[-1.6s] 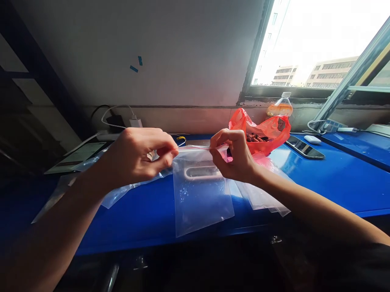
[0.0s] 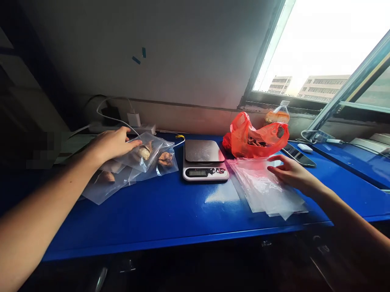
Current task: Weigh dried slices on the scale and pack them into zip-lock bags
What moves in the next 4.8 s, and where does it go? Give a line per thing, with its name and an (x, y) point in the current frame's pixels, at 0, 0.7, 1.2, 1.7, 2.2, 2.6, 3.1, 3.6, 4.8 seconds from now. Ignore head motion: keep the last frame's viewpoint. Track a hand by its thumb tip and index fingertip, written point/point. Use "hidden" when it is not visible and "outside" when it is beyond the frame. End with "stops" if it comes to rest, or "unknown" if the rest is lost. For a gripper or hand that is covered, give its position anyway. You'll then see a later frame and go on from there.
zip-lock bag with round dried slices: (138, 154) (158, 163) (171, 178) (174, 181) (174, 185) (174, 188) (183, 183) (183, 183) (170, 180)
left hand: (144, 141)/(133, 135) (158, 136)/(164, 138) (177, 156)/(177, 158) (182, 181)/(186, 167) (182, 186)/(188, 171) (184, 185)/(188, 173) (193, 180)/(199, 178) (194, 183)/(193, 183) (169, 145)/(171, 144)
right hand: (264, 168)/(262, 166) (209, 154)/(205, 148) (202, 170)/(202, 167) (205, 173)/(199, 166) (206, 174)/(200, 163) (207, 185)/(197, 160) (203, 180)/(200, 150) (208, 175)/(206, 157) (202, 172)/(205, 163)

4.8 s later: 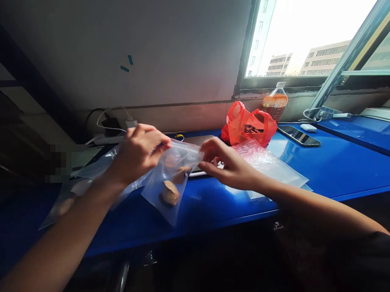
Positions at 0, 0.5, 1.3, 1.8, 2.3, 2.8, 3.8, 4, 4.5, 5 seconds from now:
zip-lock bag with round dried slices: (172, 178) (227, 153) (298, 121) (274, 119) (257, 111) (265, 84) (195, 220) (184, 222) (200, 209) (190, 213)
right hand: (199, 167)/(202, 158) (217, 132)/(208, 133) (301, 131)/(315, 126) (290, 121)/(290, 110) (247, 103)/(248, 101) (289, 49)/(286, 57) (208, 156)/(205, 140) (202, 171)/(196, 161) (212, 168)/(203, 146) (206, 169)/(198, 150)

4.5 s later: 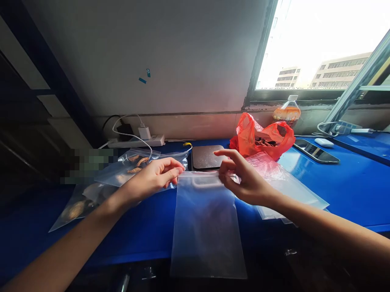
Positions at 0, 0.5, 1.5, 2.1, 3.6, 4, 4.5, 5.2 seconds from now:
zip-lock bag with round dried slices: (207, 223) (197, 227) (234, 248) (228, 241) (178, 168) (224, 167) (287, 183) (287, 183)
zip-lock bag with brown dried slices: (172, 157) (172, 157) (172, 157) (172, 157) (172, 157) (172, 157) (170, 173) (196, 235)
left hand: (187, 169)/(184, 173) (184, 175)/(183, 181) (204, 192)/(199, 199) (198, 186)/(192, 193) (150, 147)/(151, 157) (178, 155)/(183, 162) (174, 156)/(174, 156) (207, 177)/(209, 182)
right hand: (222, 180)/(213, 156) (215, 180)/(208, 160) (213, 195)/(207, 186) (213, 188)/(212, 181) (245, 145)/(242, 138) (240, 141)/(238, 145) (273, 137)/(276, 134) (215, 175)/(215, 167)

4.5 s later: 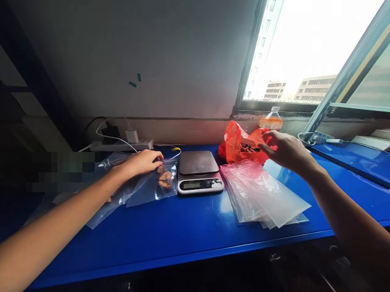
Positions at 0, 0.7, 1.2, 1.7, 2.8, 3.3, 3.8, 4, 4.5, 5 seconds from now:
zip-lock bag with brown dried slices: (157, 180) (173, 247) (173, 257) (173, 229) (289, 131) (275, 144) (254, 127) (254, 117) (257, 114) (204, 147)
left hand: (162, 162)/(162, 162) (190, 185)/(193, 190) (194, 193)/(198, 202) (186, 185)/(190, 189) (239, 131)/(239, 116) (224, 135)/(231, 130) (190, 166)/(196, 155) (179, 165)/(182, 157) (183, 173)/(187, 170) (177, 154)/(172, 157)
right hand: (257, 146)/(259, 144) (199, 183)/(200, 175) (201, 197)/(208, 202) (194, 192)/(196, 191) (276, 159)/(267, 158) (288, 153)/(287, 151) (251, 113)/(257, 115) (265, 104)/(264, 101) (280, 92)/(276, 92) (222, 149)/(228, 149)

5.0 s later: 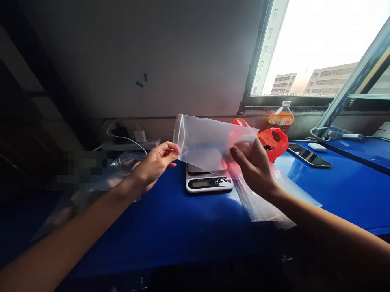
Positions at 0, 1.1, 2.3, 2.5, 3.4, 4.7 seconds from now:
zip-lock bag with brown dried slices: (213, 144) (212, 237) (219, 229) (209, 218) (166, 164) (281, 193)
zip-lock bag with long dried slices: (122, 164) (122, 164) (122, 164) (122, 164) (122, 164) (133, 167)
left hand: (186, 151)/(180, 154) (204, 178)/(204, 169) (197, 183)/(196, 192) (190, 176)/(189, 185) (135, 142)/(137, 144) (138, 154)/(143, 140)
right hand: (232, 145)/(238, 146) (206, 185)/(208, 184) (208, 182)/(210, 185) (210, 175)/(211, 179) (241, 158)/(240, 163) (232, 153)/(228, 150)

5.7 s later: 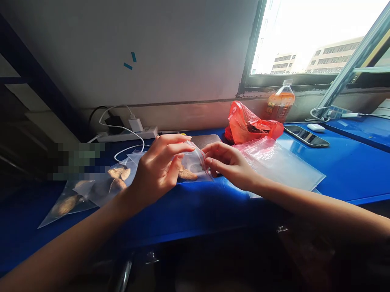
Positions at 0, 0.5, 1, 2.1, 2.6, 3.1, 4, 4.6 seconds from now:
zip-lock bag with long dried slices: (183, 162) (181, 165) (183, 169) (187, 165) (200, 164) (225, 110) (347, 131) (269, 109)
left hand: (179, 156)/(194, 152) (189, 162)/(201, 154) (197, 168)/(201, 169) (193, 167)/(193, 156) (170, 138)/(172, 141) (204, 12)/(207, 38) (269, 105)/(277, 108) (234, 114)/(239, 108)
right hand: (203, 162)/(203, 157) (203, 165)/(205, 168) (203, 170)/(203, 173) (202, 186)/(198, 185) (228, 135)/(231, 135) (260, 160)/(227, 157) (338, 149)/(358, 140) (291, 103)/(286, 101)

